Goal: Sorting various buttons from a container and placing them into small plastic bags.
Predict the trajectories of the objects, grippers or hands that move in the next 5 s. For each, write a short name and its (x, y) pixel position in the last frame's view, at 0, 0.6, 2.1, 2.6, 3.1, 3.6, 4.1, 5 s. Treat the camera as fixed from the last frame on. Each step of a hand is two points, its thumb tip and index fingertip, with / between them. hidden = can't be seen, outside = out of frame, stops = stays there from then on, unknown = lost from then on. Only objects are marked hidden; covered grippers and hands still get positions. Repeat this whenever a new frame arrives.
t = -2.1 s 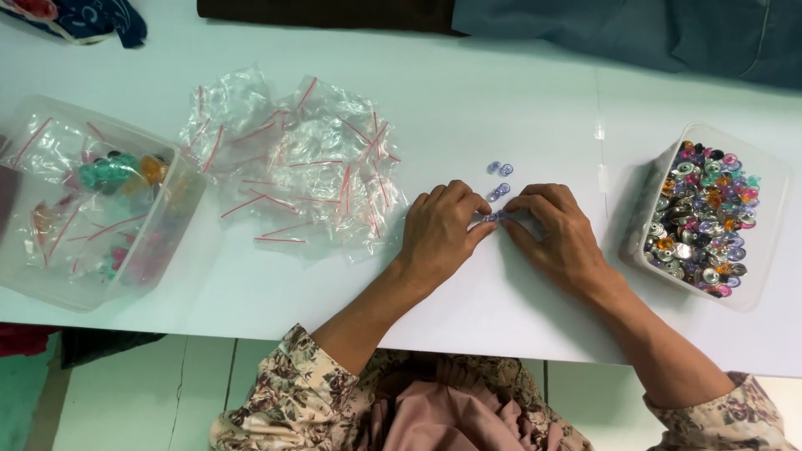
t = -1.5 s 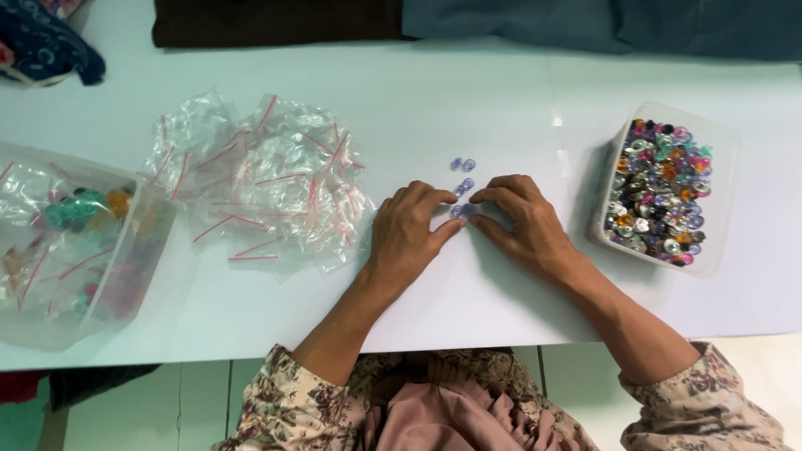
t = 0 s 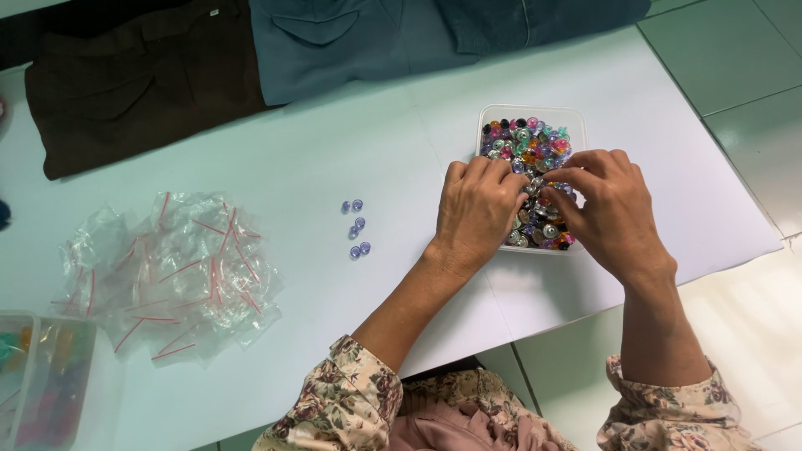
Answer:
translucent purple button: (548, 185) (391, 258) (368, 268) stops
translucent purple button: hidden hidden hidden hidden hidden (498, 161) (344, 179) (357, 183)
translucent purple button: hidden hidden hidden hidden hidden (556, 139) (368, 180) (382, 173)
left hand: (523, 197)/(522, 181) (360, 277)/(350, 265) (488, 182)/(511, 177) (493, 167)/(504, 171) (516, 157)/(513, 164) (496, 168)/(488, 158) (339, 188)/(337, 176) (345, 192)/(345, 182)
right hand: (547, 193)/(550, 178) (396, 259)/(387, 250) (584, 162)/(579, 151) (559, 160)/(560, 154) (563, 161)/(564, 156) (551, 146)/(553, 142) (354, 184)/(353, 182) (358, 179)/(359, 175)

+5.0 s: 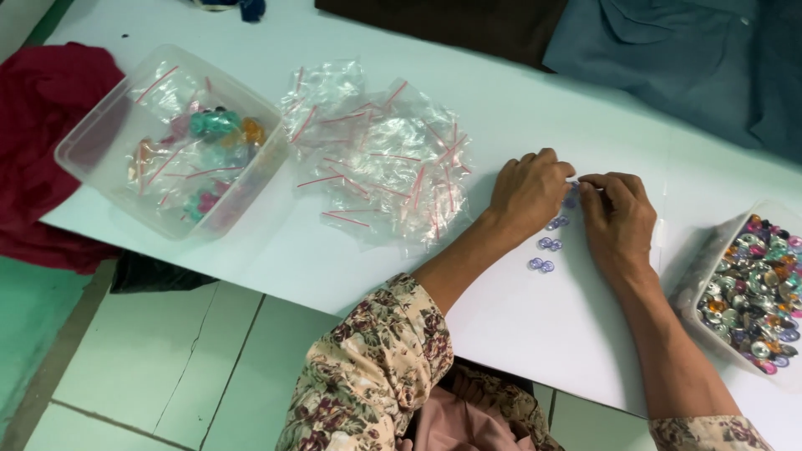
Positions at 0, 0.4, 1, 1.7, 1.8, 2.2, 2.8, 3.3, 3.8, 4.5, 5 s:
small clear zip bag with red seal: hidden hidden (348, 150) (553, 149) (576, 187) (561, 237) (541, 215) (536, 208) (539, 213) stops
translucent purple button: (571, 184) (568, 185) (562, 187) (562, 187) (562, 187) (562, 187) (562, 187) (562, 187) (572, 189) (567, 211) hidden
translucent purple button: (580, 188) (559, 186) (574, 187) (574, 187) (574, 187) (574, 187) (574, 187) (574, 187) (579, 189) (570, 215) hidden
left hand: (562, 186)/(566, 177) (516, 173)/(520, 162) (346, 151)/(345, 145) (528, 118)/(539, 110) (533, 154)/(527, 75) (547, 277)/(599, 204) (555, 249)/(570, 187) (547, 239)/(556, 187) (551, 248)/(560, 192) stops
right hand: (587, 183)/(588, 181) (562, 192)/(555, 182) (367, 158)/(353, 132) (556, 193)/(548, 192) (569, 206)/(561, 204) (566, 249)/(559, 251) (594, 220)/(582, 216) (617, 195)/(602, 180) (584, 197)/(577, 181) (579, 219)/(574, 207) (600, 194)/(586, 183)

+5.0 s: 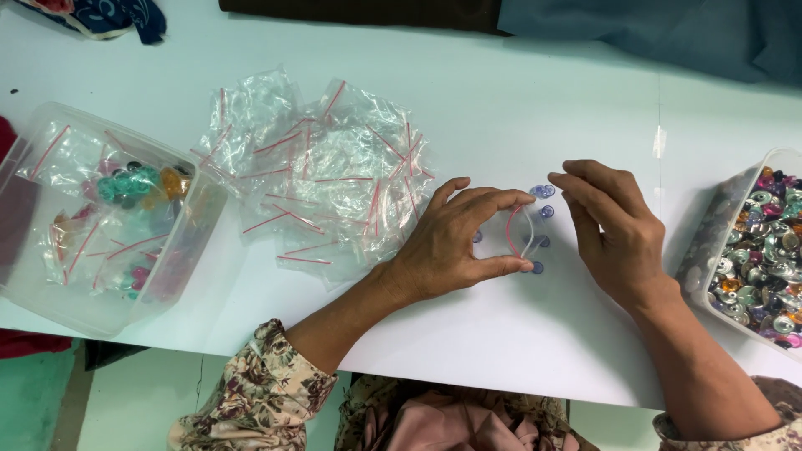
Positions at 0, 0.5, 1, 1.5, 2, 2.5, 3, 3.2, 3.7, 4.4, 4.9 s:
translucent purple button: (531, 242) (531, 242) (531, 242) (531, 242) (531, 242) (531, 242) (534, 241) (538, 240) (549, 235) hidden hidden
translucent purple button: (525, 268) (525, 268) (525, 268) (525, 268) (525, 268) (525, 268) (525, 268) (525, 268) (525, 268) (524, 269) (545, 262)
translucent purple button: (536, 267) (536, 267) (536, 267) (536, 267) (536, 267) (536, 267) (536, 267) (536, 267) (536, 267) (532, 270) (557, 261)
left hand: (529, 273)/(529, 203) (530, 271)/(528, 201) (527, 263)/(524, 192) (525, 264)/(523, 198) (525, 264)/(524, 198) (525, 265)/(524, 197) (523, 262)/(522, 196) (523, 263)/(522, 198) (526, 265)/(524, 200) (520, 256)/(518, 190) (522, 264)/(523, 202)
right hand: (576, 191)/(557, 181) (548, 201)/(536, 187) (554, 204)/(545, 195) (565, 210)/(553, 203) (543, 227)/(535, 211) (559, 223)/(556, 213) (545, 253)/(535, 228) (540, 254)/(534, 242) (552, 243)/(550, 230) (530, 278)/(516, 263) (553, 274)/(539, 258)

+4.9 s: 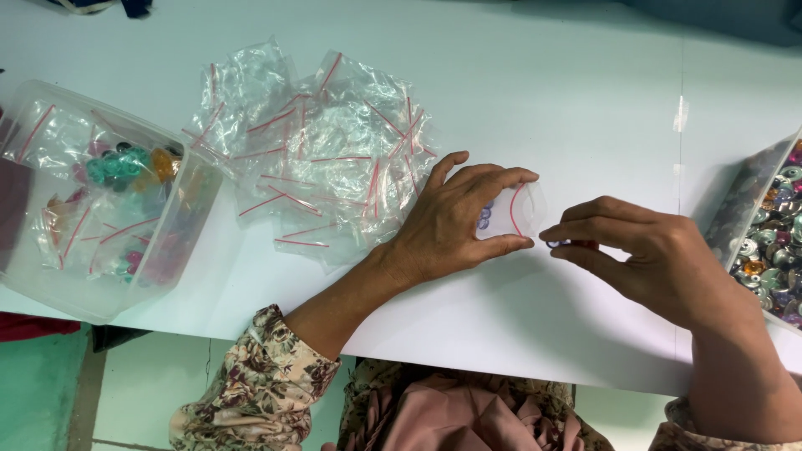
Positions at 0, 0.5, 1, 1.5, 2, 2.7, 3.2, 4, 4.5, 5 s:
small clear zip bag with red seal: (511, 210) (528, 215) (535, 230) (543, 225) (552, 198) (561, 215) (562, 200) (559, 194) (560, 184) (552, 192)
left hand: (528, 245)/(530, 179) (532, 253)/(552, 181) (533, 257)/(567, 214) (522, 244)/(550, 204) (538, 247)/(553, 194) (542, 254)/(543, 225) (537, 238)/(540, 210) (534, 220)/(530, 214) (533, 216)/(529, 215) (538, 228)/(535, 213)
right hand: (561, 255)/(546, 239) (603, 203)/(588, 198) (557, 252)/(557, 247) (581, 229)/(594, 222) (565, 224)/(599, 248) (559, 224)/(564, 205) (562, 218)/(572, 206) (555, 218)/(558, 209) (556, 221)/(567, 223) (554, 218)/(555, 215)

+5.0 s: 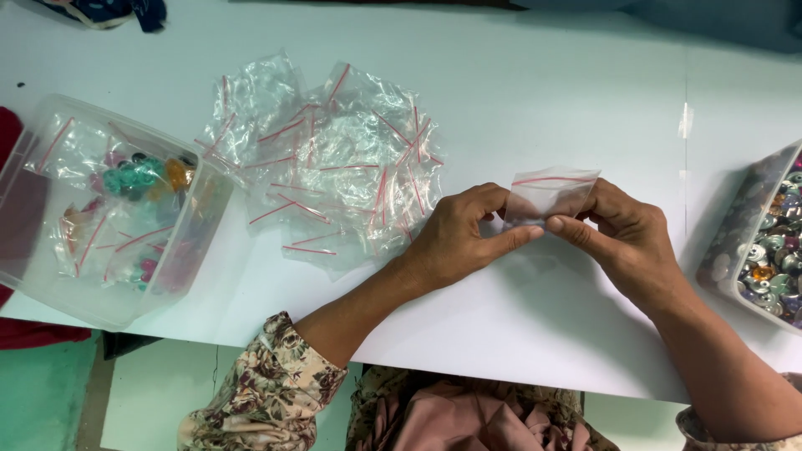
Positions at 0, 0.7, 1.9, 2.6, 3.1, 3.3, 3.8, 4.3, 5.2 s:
small clear zip bag with red seal: (550, 198) (536, 229) (529, 259) (38, 186) (77, 212) stops
translucent orange button: hidden hidden hidden hidden hidden hidden hidden outside (774, 212)
left hand: (536, 234)/(533, 219) (547, 248)/(543, 212) (509, 289)/(504, 280) outside (85, 298)/(105, 279) (294, 265)/(296, 253) (706, 240)/(709, 233) (775, 166)/(782, 188) (726, 171)/(739, 207)
right hand: (552, 224)/(553, 221) (579, 223)/(577, 217) (567, 235)/(563, 237) outside (295, 207)/(279, 189) (494, 237)/(471, 214) outside outside outside/(801, 202)

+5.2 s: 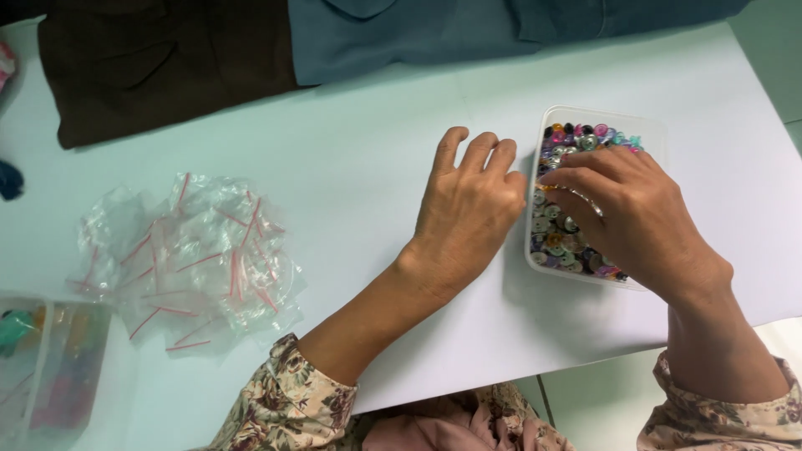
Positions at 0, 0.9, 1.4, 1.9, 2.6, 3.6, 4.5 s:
translucent orange button: (546, 187) (380, 213) stops
translucent orange button: hidden hidden hidden hidden hidden (461, 226) (368, 248)
translucent orange button: hidden hidden hidden hidden hidden (492, 222) (380, 242)
left hand: (477, 173)/(497, 198) (371, 223)/(363, 205) (463, 202)/(465, 183) (584, 147)/(594, 149) (577, 151)/(586, 160) (458, 233)/(457, 219) (376, 254)/(368, 236)
right hand: (562, 192)/(546, 178) (385, 214)/(377, 202) (513, 176)/(503, 168) (640, 171)/(630, 159) (636, 169)/(624, 160) (496, 229)/(493, 209) (400, 243)/(390, 229)

